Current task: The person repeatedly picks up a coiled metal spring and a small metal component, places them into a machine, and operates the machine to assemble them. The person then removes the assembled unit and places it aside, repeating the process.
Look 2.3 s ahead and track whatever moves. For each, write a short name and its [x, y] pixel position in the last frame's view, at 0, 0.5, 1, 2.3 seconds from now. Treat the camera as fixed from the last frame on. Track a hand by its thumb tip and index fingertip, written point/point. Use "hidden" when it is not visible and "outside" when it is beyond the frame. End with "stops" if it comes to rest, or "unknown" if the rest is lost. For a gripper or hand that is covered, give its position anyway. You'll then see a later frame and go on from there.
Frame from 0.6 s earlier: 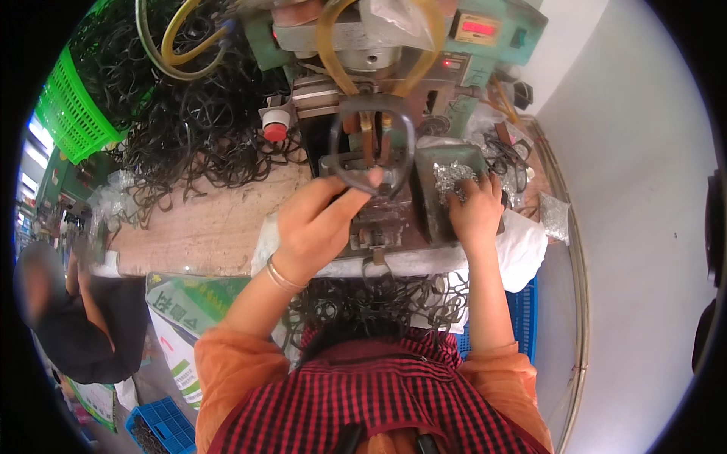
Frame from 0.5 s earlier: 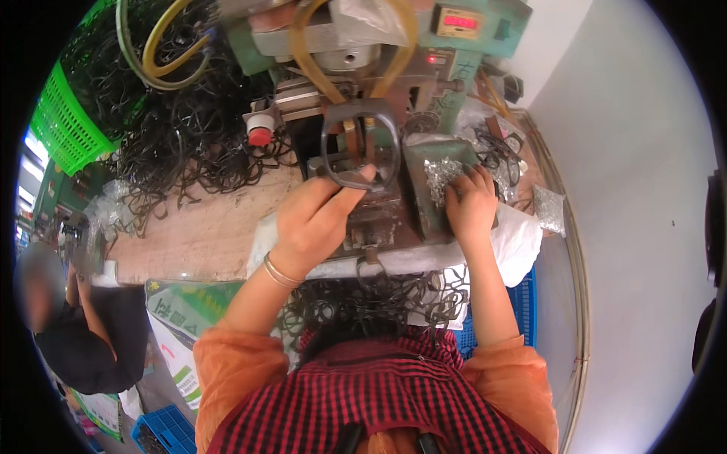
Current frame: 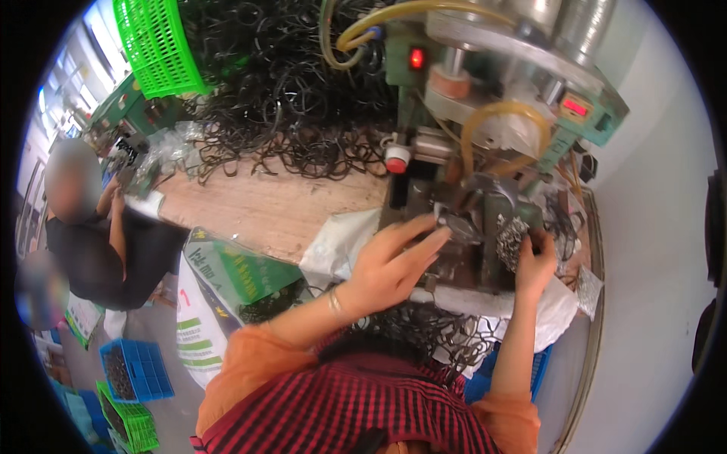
black strap loop: hidden [288, 121] [332, 196] [476, 205]
small silver metal component: hidden [513, 226] [494, 226] hidden
left hand: [422, 252]/[432, 237] [302, 143]/[305, 142] [330, 225]/[333, 222] [445, 233]/[462, 225]
right hand: [527, 238]/[531, 234] [516, 236]/[519, 230] [501, 236]/[504, 224] [524, 236]/[531, 230]

